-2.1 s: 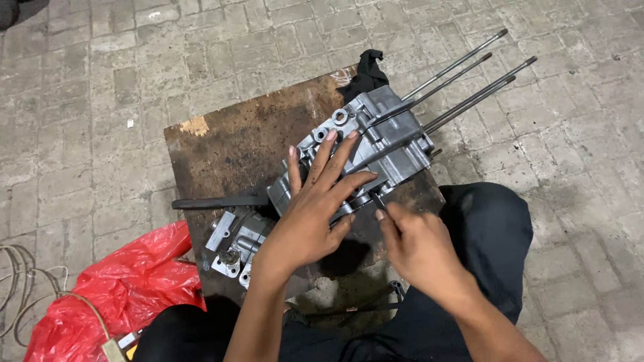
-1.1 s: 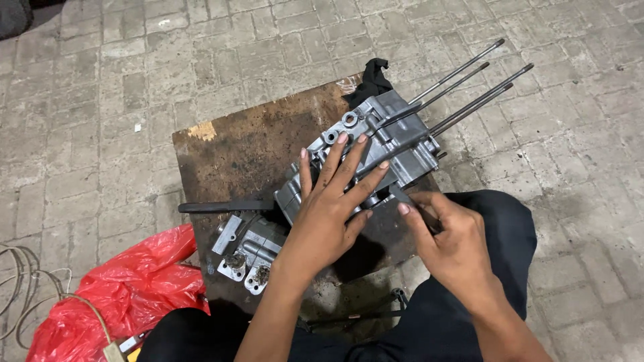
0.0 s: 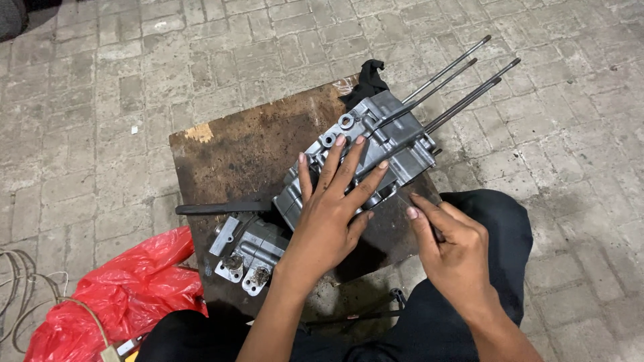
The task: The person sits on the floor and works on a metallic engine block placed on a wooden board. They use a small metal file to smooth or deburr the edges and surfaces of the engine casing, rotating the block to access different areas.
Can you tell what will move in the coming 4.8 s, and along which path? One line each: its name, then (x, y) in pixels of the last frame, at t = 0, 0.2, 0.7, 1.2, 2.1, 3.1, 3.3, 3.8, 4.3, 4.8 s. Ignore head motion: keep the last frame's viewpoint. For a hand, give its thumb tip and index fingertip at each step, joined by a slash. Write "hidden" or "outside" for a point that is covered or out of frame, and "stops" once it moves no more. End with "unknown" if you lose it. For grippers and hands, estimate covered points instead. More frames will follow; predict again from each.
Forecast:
small flat metal file blade: (406, 200) (406, 201) (399, 205) (427, 193) (413, 191) (403, 196) (394, 202) (381, 204) (385, 214) (380, 227)
left hand: (367, 214)/(387, 165) (370, 214)/(387, 165) (369, 216)/(388, 166) (347, 224)/(383, 163) (350, 224)/(379, 162) (357, 218)/(381, 161) (359, 218)/(380, 161) (358, 216)/(375, 162) (354, 204)/(354, 186) (352, 228)/(345, 223)
right hand: (411, 213)/(412, 197) (412, 214)/(410, 197) (408, 218)/(404, 205) (428, 204)/(424, 192) (419, 208)/(422, 199) (409, 208)/(411, 220) (401, 214)/(402, 226) (382, 215)/(388, 235) (381, 221)/(385, 241) (374, 234)/(380, 248)

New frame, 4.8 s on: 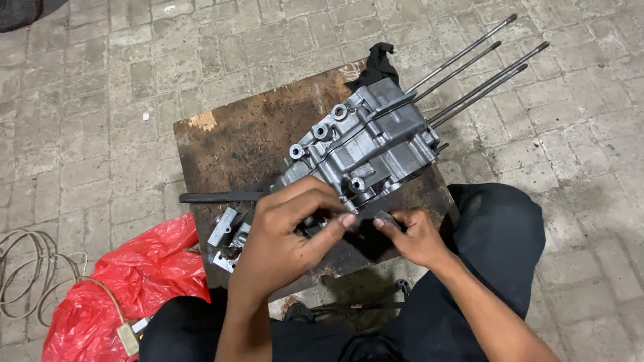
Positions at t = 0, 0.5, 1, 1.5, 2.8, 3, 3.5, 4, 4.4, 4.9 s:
grey engine crankcase with long studs: (363, 145) (365, 150) (365, 147) (374, 126) (350, 123) (347, 122) (342, 120) (340, 123) (339, 121) (342, 127)
small flat metal file blade: (386, 218) (363, 216) (363, 211) (377, 180) (359, 180) (360, 176) (356, 167) (354, 159) (353, 157) (359, 169)
left hand: (349, 221)/(342, 216) (313, 245)/(303, 199) (334, 236)/(310, 169) (360, 190)/(338, 141) (325, 190)/(291, 148) (324, 185)/(291, 146) (316, 173)/(284, 142) (311, 168)/(283, 141) (307, 165)/(281, 141) (329, 181)/(271, 131)
right hand: (380, 225)/(386, 239) (370, 227)/(366, 217) (366, 218)/(367, 218) (380, 191)/(378, 194) (361, 194)/(362, 186) (360, 183)/(363, 181) (360, 173)/(359, 170) (358, 167)/(357, 167) (360, 162)/(357, 167) (362, 174)/(363, 176)

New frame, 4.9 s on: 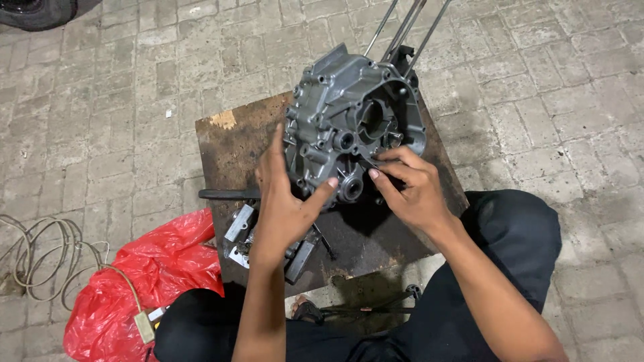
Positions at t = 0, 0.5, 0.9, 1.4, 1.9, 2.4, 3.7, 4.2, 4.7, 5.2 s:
grey engine crankcase with long studs: (352, 123) (348, 122) (351, 121) (374, 140) (380, 134) (361, 127) (359, 126) (364, 130) stops
small flat metal file blade: (369, 165) (371, 186) (367, 182) (380, 204) (382, 197) (374, 189) (365, 191) (369, 196) stops
left hand: (337, 175)/(282, 125) (337, 185)/(299, 129) (345, 201)/(310, 138) (364, 222)/(347, 153) (368, 204)/(348, 146) (349, 197)/(320, 145) (349, 207)/(318, 149) (352, 210)/(323, 152) stops
right hand: (372, 170)/(373, 172) (377, 192)/(375, 193) (375, 191)/(369, 182) (382, 212)/(380, 205) (390, 206)/(381, 205) (373, 203)/(381, 210) (380, 208)/(371, 201) (387, 208)/(373, 204) (385, 210)/(378, 211) (379, 206)/(381, 205)

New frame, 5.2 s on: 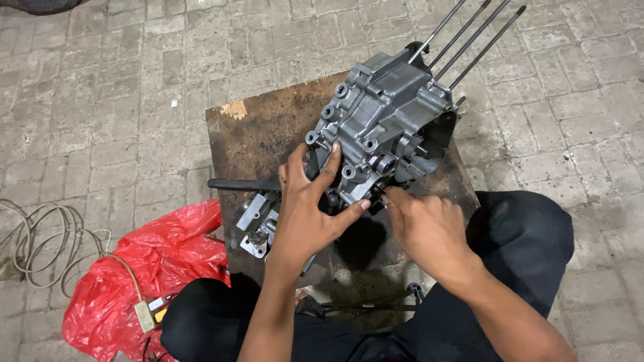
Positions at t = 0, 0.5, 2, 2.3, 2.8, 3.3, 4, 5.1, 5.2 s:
small flat metal file blade: (382, 191) (382, 188) (373, 228) (393, 205) (389, 201) (385, 201) (386, 198) (382, 202) (381, 203)
right hand: (389, 203)/(390, 203) (396, 203)/(387, 198) (384, 235)/(372, 238) (402, 214)/(397, 216) (401, 210)/(398, 216) (399, 207)/(387, 222) (398, 207)/(391, 219) (389, 207)/(395, 220) (391, 207)/(389, 218)

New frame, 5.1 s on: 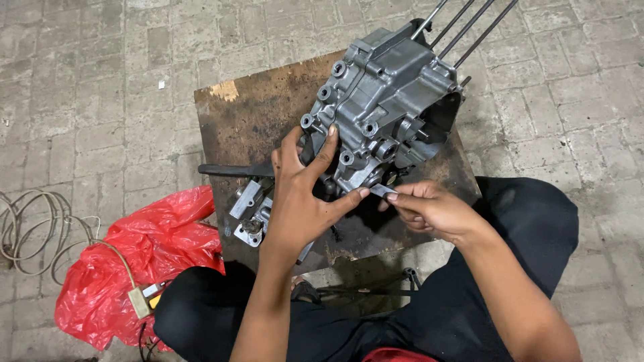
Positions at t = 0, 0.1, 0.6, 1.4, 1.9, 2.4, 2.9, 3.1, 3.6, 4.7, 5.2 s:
right hand: (391, 196)/(397, 210) (392, 195)/(390, 207) (390, 193)/(396, 212) (404, 198)/(387, 219) (394, 197)/(374, 215) (397, 203)/(380, 217) (396, 205)/(395, 212) (391, 206)/(390, 218) (388, 208)/(381, 206) (381, 206)/(376, 197) (381, 204)/(372, 194)

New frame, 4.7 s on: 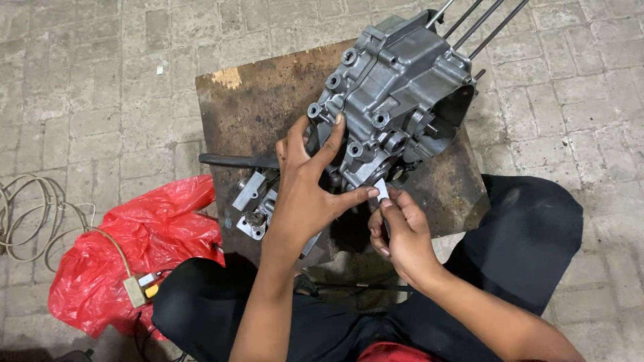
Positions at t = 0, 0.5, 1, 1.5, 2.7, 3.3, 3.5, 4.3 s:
grey engine crankcase with long studs: (391, 101) (390, 100) (387, 97) (396, 106) (407, 126) (407, 126) (407, 126) (404, 121)
small flat metal file blade: (382, 192) (385, 193) (387, 201) (384, 205) (398, 197) (436, 202) (443, 193) (510, 144)
left hand: (372, 198)/(347, 122) (373, 196)/(344, 121) (379, 209)/(338, 116) (377, 202)/(351, 125) (341, 168)/(336, 166) (386, 257)/(382, 220) (382, 230)/(379, 220) (369, 183)/(371, 144)
right hand: (384, 204)/(379, 194) (385, 201)/(376, 192) (388, 211)/(381, 202) (385, 212)/(377, 204) (402, 198)/(395, 203) (451, 201)/(422, 207) (458, 191)/(427, 194) (523, 149)/(507, 153)

